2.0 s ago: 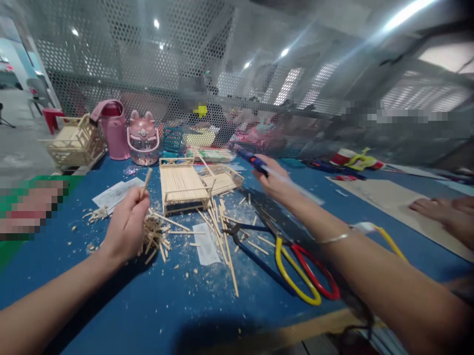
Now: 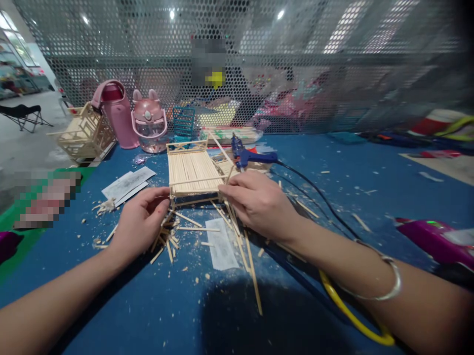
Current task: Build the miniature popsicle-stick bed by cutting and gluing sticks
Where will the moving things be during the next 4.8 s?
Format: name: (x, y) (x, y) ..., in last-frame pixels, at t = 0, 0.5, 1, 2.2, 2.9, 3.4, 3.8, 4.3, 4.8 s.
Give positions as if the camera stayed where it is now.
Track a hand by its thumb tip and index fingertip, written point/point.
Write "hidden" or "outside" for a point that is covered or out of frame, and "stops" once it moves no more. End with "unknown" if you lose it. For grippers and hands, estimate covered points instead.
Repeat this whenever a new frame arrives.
miniature wooden stick bed: (193, 172) (193, 172) (195, 171) (195, 171) (195, 171) (195, 172) (195, 171) (195, 172) (172, 180)
thin wooden stick: (195, 191) (194, 191) (197, 182) (196, 182) (197, 182) (196, 182) (198, 181) hidden hidden
left hand: (169, 200)/(174, 192) (175, 199)/(170, 183) (187, 191)/(182, 189) (188, 192)/(184, 192) (188, 192)/(185, 192) (190, 194)/(185, 186) (177, 205)/(172, 185) (174, 187)/(161, 178) (163, 202)/(155, 188)
right hand: (226, 192)/(220, 194) (221, 190)/(217, 192) (220, 191)/(217, 190) (231, 197)/(228, 189) (229, 197)/(225, 189) (228, 198)/(225, 190) (239, 193)/(237, 174) (252, 185)/(254, 164) (177, 185)/(179, 188)

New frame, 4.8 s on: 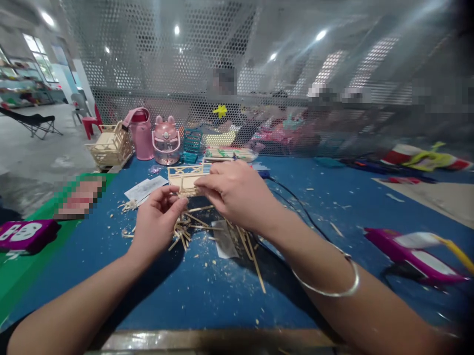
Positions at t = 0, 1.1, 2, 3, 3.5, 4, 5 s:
blue hot glue gun: (259, 172) (259, 172) (259, 172) (245, 169) (266, 146) (316, 201) (301, 198)
miniature wooden stick bed: (191, 185) (203, 187) stops
right hand: (200, 187)/(199, 190) (233, 152)/(228, 160) (237, 198)/(242, 185) (245, 178)/(244, 172) (262, 157)/(262, 159) (310, 213)/(298, 228) (294, 210)/(275, 203)

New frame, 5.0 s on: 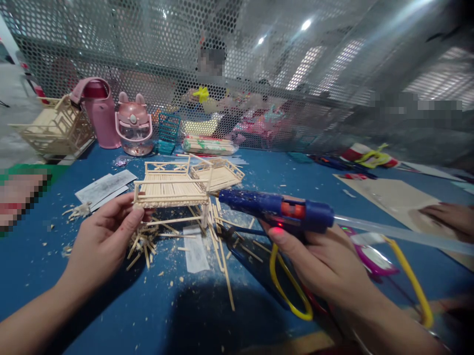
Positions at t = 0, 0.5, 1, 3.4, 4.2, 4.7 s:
blue hot glue gun: (278, 210) (281, 214) (282, 211) hidden (191, 204) (191, 207)
miniature wooden stick bed: (172, 191) (172, 191) (172, 191) (172, 189) (164, 182) (164, 183)
left hand: (147, 208)/(146, 197) (148, 208)/(146, 197) (147, 209)/(145, 197) (144, 206)/(136, 201) stops
right hand: (269, 227)/(249, 214) (272, 230)/(254, 222) (272, 228)/(257, 210) unknown

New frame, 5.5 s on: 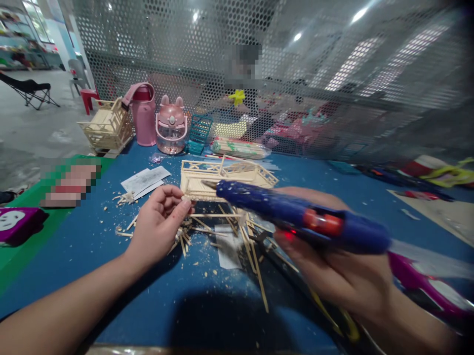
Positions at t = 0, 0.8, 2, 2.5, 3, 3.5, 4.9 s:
blue hot glue gun: (300, 217) (245, 164) hidden (262, 171) stops
miniature wooden stick bed: (210, 184) (218, 188) (219, 186) (216, 188) (207, 170) (203, 173) (203, 173)
left hand: (191, 200)/(184, 196) (192, 202)/(181, 198) (198, 202)/(185, 186) (197, 204)/(184, 190) (187, 193)/(174, 165) (179, 198)/(173, 166) (181, 218)/(185, 218)
right hand: (268, 225)/(265, 192) (257, 175)/(251, 160) unknown

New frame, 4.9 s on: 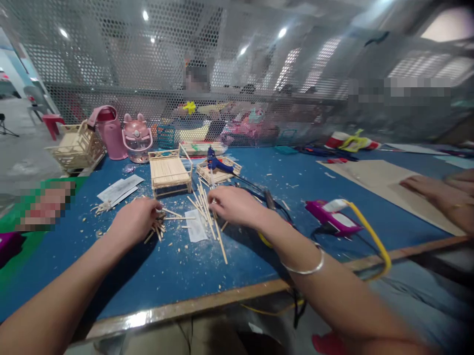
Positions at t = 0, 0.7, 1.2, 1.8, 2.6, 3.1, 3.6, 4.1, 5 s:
short wooden stick piece: hidden hidden hidden hidden hidden hidden hidden (194, 202) (183, 218)
left hand: (155, 211)/(160, 212) (148, 210)/(151, 210) (148, 217)/(154, 222) (161, 221)/(165, 222) (134, 221)/(130, 225) (131, 230)/(131, 238) (165, 217)/(172, 207) (167, 209)/(169, 204) (168, 211)/(170, 217)
right hand: (214, 207)/(213, 209) (194, 228)/(194, 233) (194, 218)/(193, 223) (192, 219)/(192, 223) (192, 227)/(197, 231) (182, 229)/(185, 233) (187, 232)/(186, 233) (199, 207)/(197, 211) (196, 215)/(192, 214)

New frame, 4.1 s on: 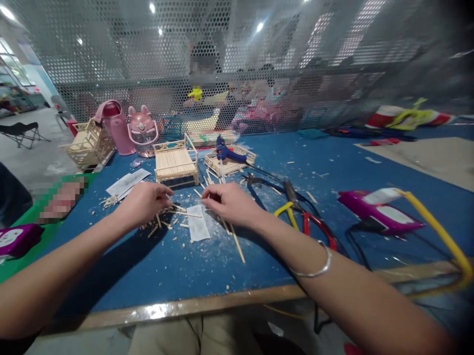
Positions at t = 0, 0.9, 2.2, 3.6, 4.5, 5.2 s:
short wooden stick piece: (199, 194) (189, 212) (178, 219) (182, 212) hidden hidden
left hand: (171, 203)/(174, 197) (173, 204)/(176, 211) (133, 189)/(138, 176) (138, 207)/(143, 210) (186, 203)/(193, 205) (156, 207)/(161, 211)
right hand: (204, 200)/(203, 204) (202, 209)/(198, 208) (180, 221)/(179, 218) (189, 215)/(185, 216) (188, 202)/(188, 211) (204, 211)/(202, 211)

